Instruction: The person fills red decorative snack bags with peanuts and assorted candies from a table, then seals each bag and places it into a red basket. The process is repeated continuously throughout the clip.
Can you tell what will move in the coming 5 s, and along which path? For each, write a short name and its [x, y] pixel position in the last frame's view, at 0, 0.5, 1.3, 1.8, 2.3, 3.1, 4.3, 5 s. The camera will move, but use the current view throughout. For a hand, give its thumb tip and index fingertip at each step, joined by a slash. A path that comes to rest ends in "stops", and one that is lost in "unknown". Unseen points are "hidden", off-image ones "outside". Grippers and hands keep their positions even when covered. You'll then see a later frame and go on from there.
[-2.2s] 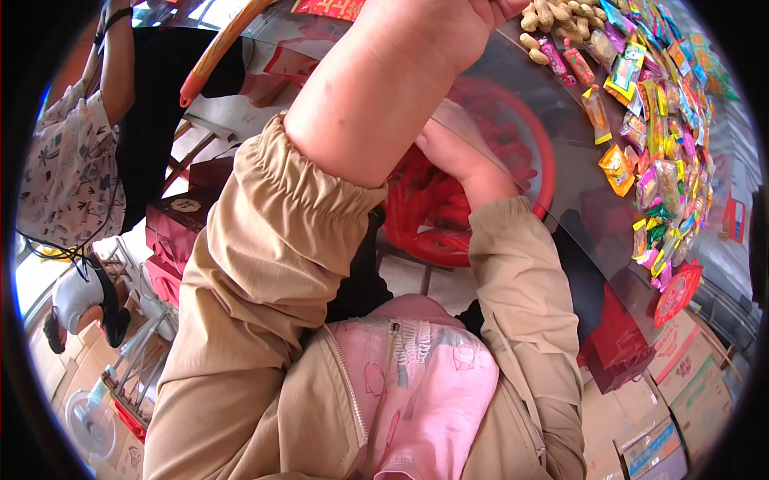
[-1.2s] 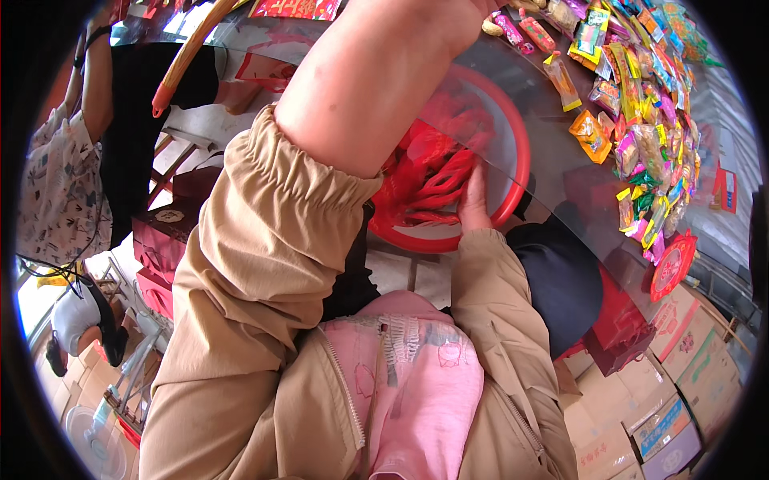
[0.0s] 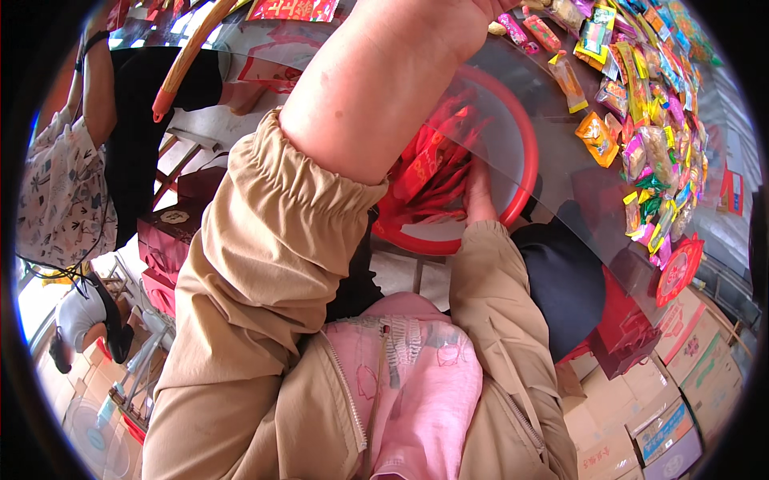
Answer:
bunch of filled red snack bags: [433, 166] [441, 179] [423, 180] [424, 181] [424, 172] [424, 169] [466, 190] [466, 190]
right hand: [487, 146]/[474, 139] [499, 148]/[489, 145] [493, 187]/[490, 182] [481, 196]/[491, 190] [476, 190]/[490, 173] [457, 178]/[469, 159] [590, 247]/[609, 241] [650, 280]/[653, 277]

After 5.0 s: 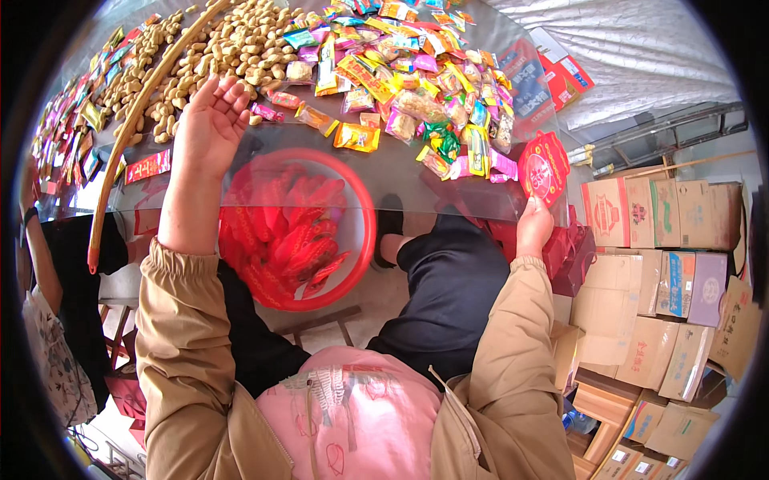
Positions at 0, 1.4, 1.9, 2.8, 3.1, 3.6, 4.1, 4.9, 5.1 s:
red decorative snack bag with clear window: [543, 170] [325, 99] [314, 111] [304, 105] [321, 64] [297, 72] [277, 84] [300, 80] [304, 85]
left hand: [212, 80]/[230, 82] [271, 99]/[282, 87] [266, 94]/[271, 92] [241, 77]/[248, 81] [257, 86]/[235, 66] [335, 133]/[305, 111] [312, 132]/[302, 115] [311, 138]/[304, 125] [307, 145]/[307, 129]
right hand: [529, 198]/[533, 195] [427, 78]/[431, 62] [390, 107]/[381, 97] [381, 89]/[377, 77] [385, 86]/[391, 81] [308, 145]/[330, 139] [314, 130]/[332, 119] [308, 138]/[322, 130] [305, 140]/[319, 132]

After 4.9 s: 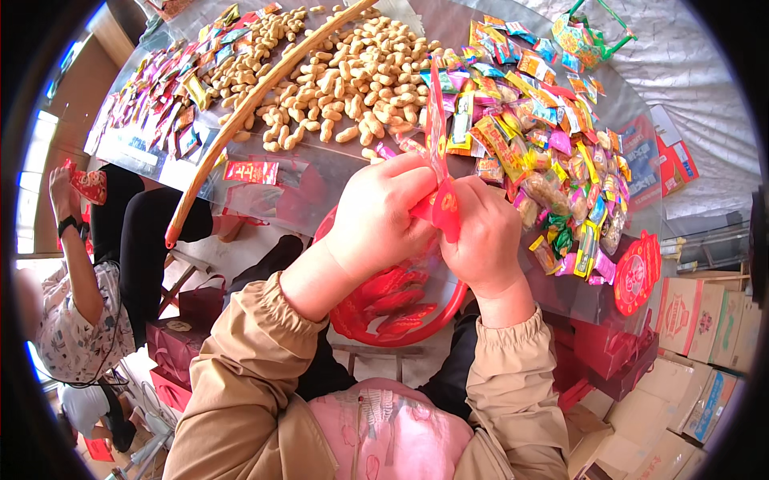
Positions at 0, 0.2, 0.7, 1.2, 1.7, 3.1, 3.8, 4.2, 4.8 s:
red decorative snack bag with clear window: [437, 146] [440, 153] [430, 150] [434, 152] [434, 153] [438, 146] [410, 108] [395, 103] [417, 105]
left hand: [435, 208]/[431, 194] [429, 212]/[432, 197] [427, 212]/[434, 197] [426, 208]/[426, 189] [423, 207]/[428, 184] [420, 196]/[420, 188] [418, 164]/[422, 155] [408, 152]/[419, 142] [449, 180]/[420, 129]
right hand: [431, 205]/[447, 202] [427, 206]/[444, 202] [439, 196]/[446, 190] [432, 201]/[441, 196] [432, 200]/[441, 194] [434, 199]/[442, 195] [424, 222]/[431, 219] [383, 243]/[388, 203] [383, 244]/[425, 167]

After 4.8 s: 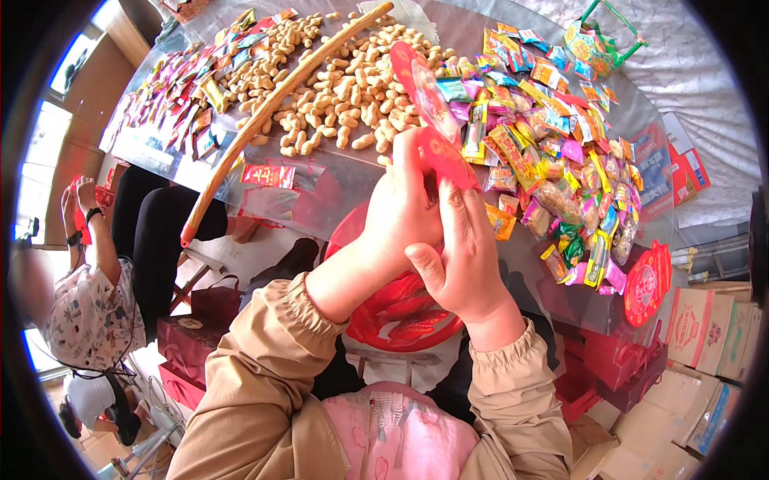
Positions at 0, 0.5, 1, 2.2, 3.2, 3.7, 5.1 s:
red decorative snack bag with clear window: [433, 114] [436, 125] [424, 120] [449, 131] [434, 139] [411, 151] [305, 119]
left hand: [463, 188]/[435, 138] [470, 211]/[479, 163] [470, 211]/[484, 181] [444, 189]/[468, 136] [458, 210]/[484, 169] [447, 189]/[478, 171] [255, 105]/[316, 90]
right hand: [397, 250]/[439, 175] [500, 215]/[471, 166] [503, 214]/[467, 163] [386, 294]/[426, 174] [379, 286]/[425, 175] [379, 282]/[420, 183] [374, 188]/[371, 156]

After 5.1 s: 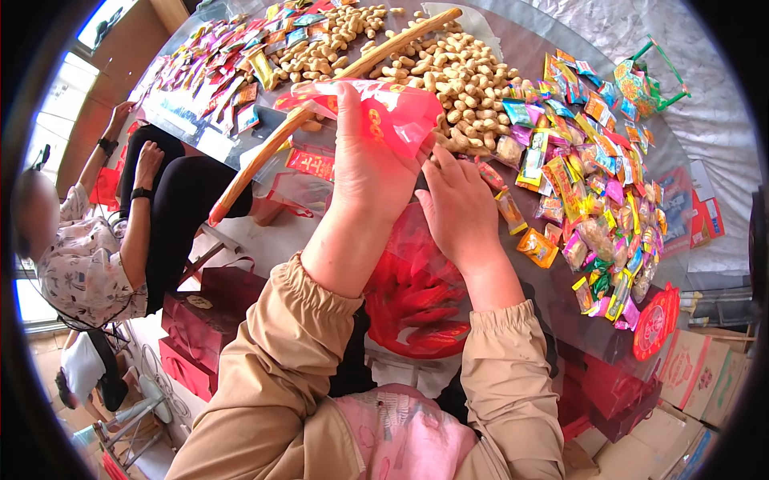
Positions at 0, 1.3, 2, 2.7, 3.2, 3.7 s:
red decorative snack bag with clear window: [375, 114] [386, 114] [420, 118] [426, 128] [426, 132] [411, 123]
small handful of peanuts: hidden [480, 182] [457, 187] [432, 130] hidden hidden
left hand: [326, 88]/[388, 86] [354, 91]/[402, 89] [380, 110]/[442, 109] [371, 84]/[459, 101] [348, 92]/[473, 101] [351, 95]/[452, 105]
right hand: [426, 196]/[429, 164] [469, 205]/[485, 192] [464, 203]/[477, 186] [536, 212]/[533, 191] [647, 212]/[623, 192] [527, 251]/[542, 236]

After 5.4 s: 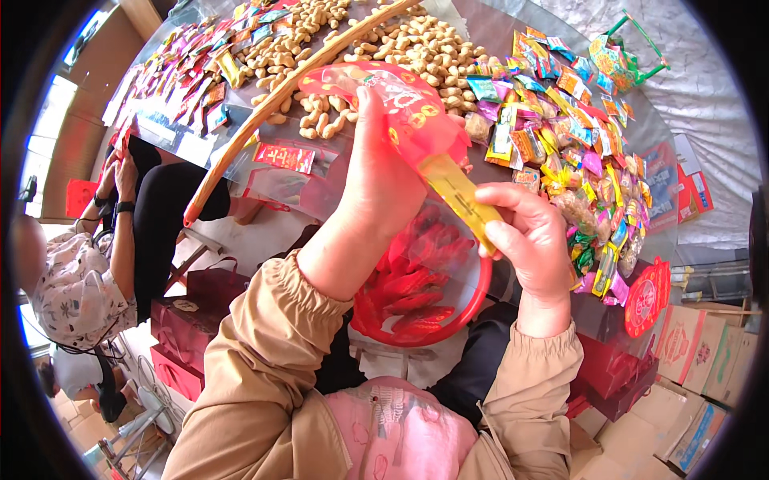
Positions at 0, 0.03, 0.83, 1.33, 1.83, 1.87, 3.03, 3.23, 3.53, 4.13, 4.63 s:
red decorative snack bag with clear window: [394, 108] [395, 104] [448, 149] [389, 120] [406, 128] [404, 128] [425, 129] [437, 141] [424, 134] [431, 134] [437, 132]
long yellow snack packet: [463, 200] [460, 198] [458, 151] hidden hidden hidden hidden hidden hidden hidden hidden
orange wrapped snack: hidden hidden hidden [525, 147] [539, 136] [535, 141] [449, 161] [449, 171] [421, 150] hidden hidden
small yellow wrapped candy: hidden hidden hidden hidden hidden hidden hidden hidden hidden [577, 160] [478, 199]
left hand: [352, 91]/[433, 95] [357, 91]/[434, 97] [434, 137]/[506, 161] [327, 95]/[436, 96] [343, 100]/[446, 112] [343, 100]/[446, 112] [372, 105]/[464, 120] [379, 109]/[478, 130] [357, 99]/[470, 119] [369, 105]/[466, 113] [373, 115]/[479, 125]
right hand: [489, 223]/[477, 193] [482, 221]/[474, 194] [472, 179]/[507, 153] [496, 175]/[516, 150] [538, 185]/[549, 147] [532, 195]/[544, 153] [424, 226]/[444, 182] [450, 242]/[465, 200] [552, 191]/[572, 166] [587, 181]/[592, 171] [473, 217]/[474, 204]

